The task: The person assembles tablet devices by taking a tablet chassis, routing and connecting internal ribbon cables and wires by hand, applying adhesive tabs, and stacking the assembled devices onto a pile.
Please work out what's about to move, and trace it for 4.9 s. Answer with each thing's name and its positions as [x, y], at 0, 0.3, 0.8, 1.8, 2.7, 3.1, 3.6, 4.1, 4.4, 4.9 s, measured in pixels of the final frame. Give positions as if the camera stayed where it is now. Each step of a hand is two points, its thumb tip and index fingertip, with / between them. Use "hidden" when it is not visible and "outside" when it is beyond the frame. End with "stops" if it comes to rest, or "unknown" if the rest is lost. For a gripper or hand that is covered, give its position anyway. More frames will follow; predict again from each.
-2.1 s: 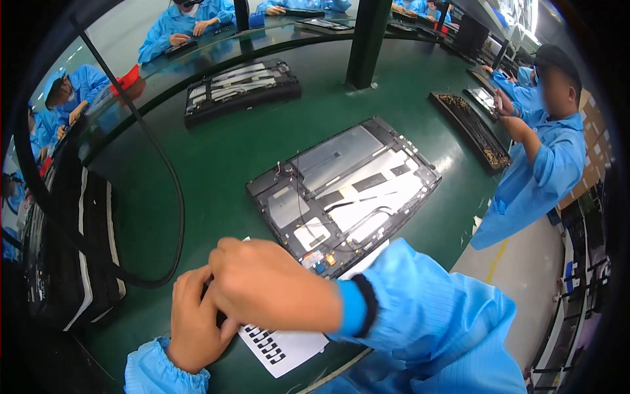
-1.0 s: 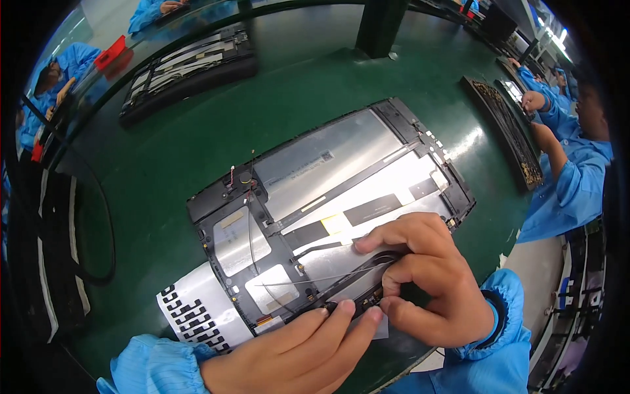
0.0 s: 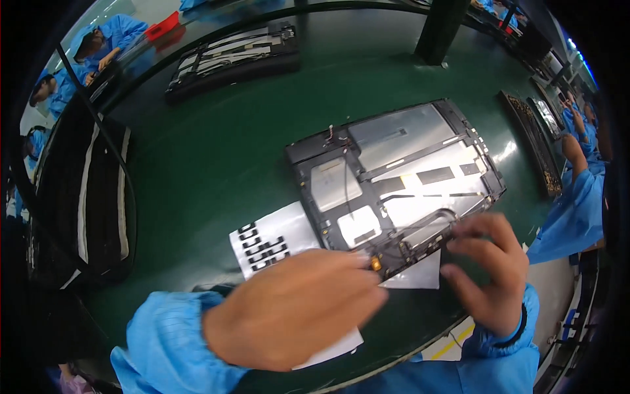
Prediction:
black tablet chassis with silver panels: [396, 187] [396, 187] [396, 187] [415, 169] [422, 163] [398, 183] [348, 82] [58, 165] [38, 189] [34, 191]
black tablet chassis with silver panels: [233, 59] [233, 59] [233, 59] [233, 59] [233, 59] [233, 59] [233, 59] [233, 59] [233, 59] [187, 65]
white sheet of black adhesive tabs: [281, 258] [290, 283] [296, 285] hidden hidden [297, 288] stops
left hand: [344, 322]/[374, 302] [290, 321]/[309, 305] [282, 321]/[301, 305] [447, 259]/[465, 238] [465, 245]/[477, 224] [347, 237]/[339, 169] [247, 139]/[159, 76] [30, 241]/[17, 237] [32, 256]/[24, 238] [119, 319]/[100, 307]
right hand: [450, 273]/[455, 258] [330, 346]/[333, 342] [329, 374]/[337, 371] [484, 224]/[489, 220] [487, 226]/[493, 213] [491, 204]/[498, 186] [463, 51]/[458, 58] [84, 70]/[94, 65] [134, 98]/[137, 79] [247, 81]/[246, 61]

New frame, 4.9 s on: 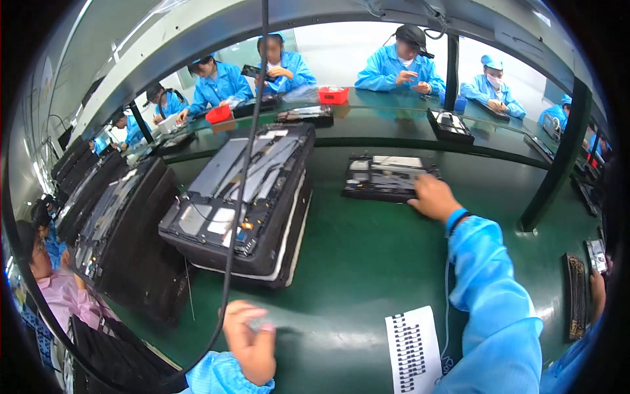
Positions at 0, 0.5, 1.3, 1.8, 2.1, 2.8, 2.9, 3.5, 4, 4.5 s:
black tablet chassis with silver panels: [392, 178] [427, 197] [474, 313] [463, 311] [454, 314] [454, 308] [456, 311] [453, 311] [455, 314] [448, 315]
white sheet of black adhesive tabs: [413, 353] [413, 353] [397, 366] [400, 368] [400, 359] [406, 370] stops
blank white backing sheet: hidden hidden hidden hidden hidden outside outside [536, 47] hidden hidden
left hand: [265, 321]/[256, 305] [404, 211]/[381, 188] [373, 385]/[392, 358] [372, 382]/[394, 355] outside/[381, 390] outside outside unknown
right hand: [411, 203]/[416, 188] [465, 199]/[471, 208] [550, 299]/[546, 293] [535, 303]/[534, 296] [530, 300]/[530, 295] [523, 298]/[525, 295] [524, 302]/[523, 298] [509, 311]/[512, 304] [505, 318]/[508, 308] [512, 312]/[515, 303]

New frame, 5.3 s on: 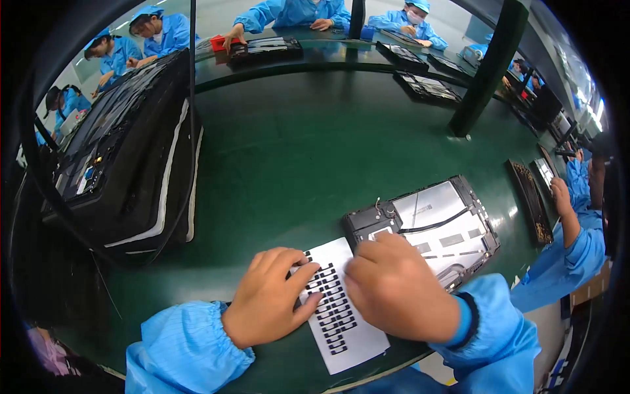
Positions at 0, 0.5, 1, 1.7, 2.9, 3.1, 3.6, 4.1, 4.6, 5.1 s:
black tablet chassis with silver panels: [428, 234] [428, 234] [416, 248] [417, 244] [414, 244] [414, 244] [414, 244] [414, 244] [414, 244] [420, 234]
white sheet of black adhesive tabs: [340, 305] [339, 318] [326, 281] [326, 281] [326, 281] [333, 298] [320, 295] [317, 283] [300, 261] [300, 261]
left hand: [314, 300]/[316, 271] [310, 293]/[313, 265] [342, 318]/[371, 297] [408, 332]/[423, 314] [413, 336]/[435, 313] [327, 333]/[349, 320] [309, 338]/[327, 324] [297, 330]/[315, 319] [373, 333]/[402, 315] [453, 298]/[463, 286]
right hand: [354, 282]/[358, 281] [322, 264]/[331, 263] [478, 288]/[480, 283] [452, 299]/[456, 292] [461, 296]/[460, 285] [417, 345]/[418, 337] [337, 351]/[342, 347] [317, 353]/[324, 342] [490, 276]/[495, 272] [483, 269]/[487, 267]

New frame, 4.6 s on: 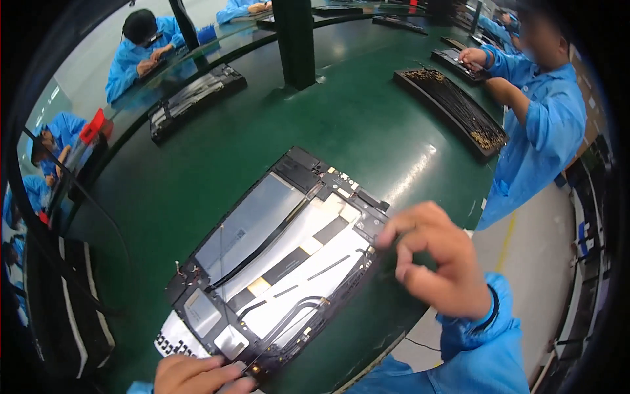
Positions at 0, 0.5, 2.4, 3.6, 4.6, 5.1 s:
black tablet chassis with silver panels: [279, 258] [287, 244] [254, 179] [32, 297] hidden hidden
black tablet chassis with silver panels: [197, 100] [197, 100] [197, 100] [197, 100] [122, 172] [133, 150]
left hand: outside/[244, 383] [334, 335]/[345, 314] [196, 174]/[199, 145] unknown
right hand: [402, 274]/[407, 268] [389, 263]/[394, 258] [309, 228]/[334, 153] unknown

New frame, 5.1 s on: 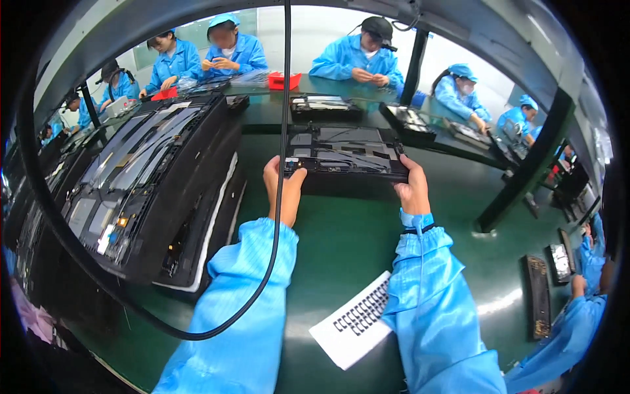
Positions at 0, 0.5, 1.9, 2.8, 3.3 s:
black tablet chassis with silver panels: [345, 154] [433, 209] [419, 331] [423, 325] [427, 323]
white sheet of black adhesive tabs: [356, 320] [347, 362] [348, 371] [332, 351] [332, 351]
left hand: [308, 174]/[286, 159] [339, 378]/[348, 353] [311, 383]/[325, 359] outside/[389, 391] outside/[395, 391]
right hand: [404, 152]/[399, 150] [510, 230]/[501, 217] [417, 372]/[423, 370] [434, 385]/[439, 379] [432, 383]/[438, 378]

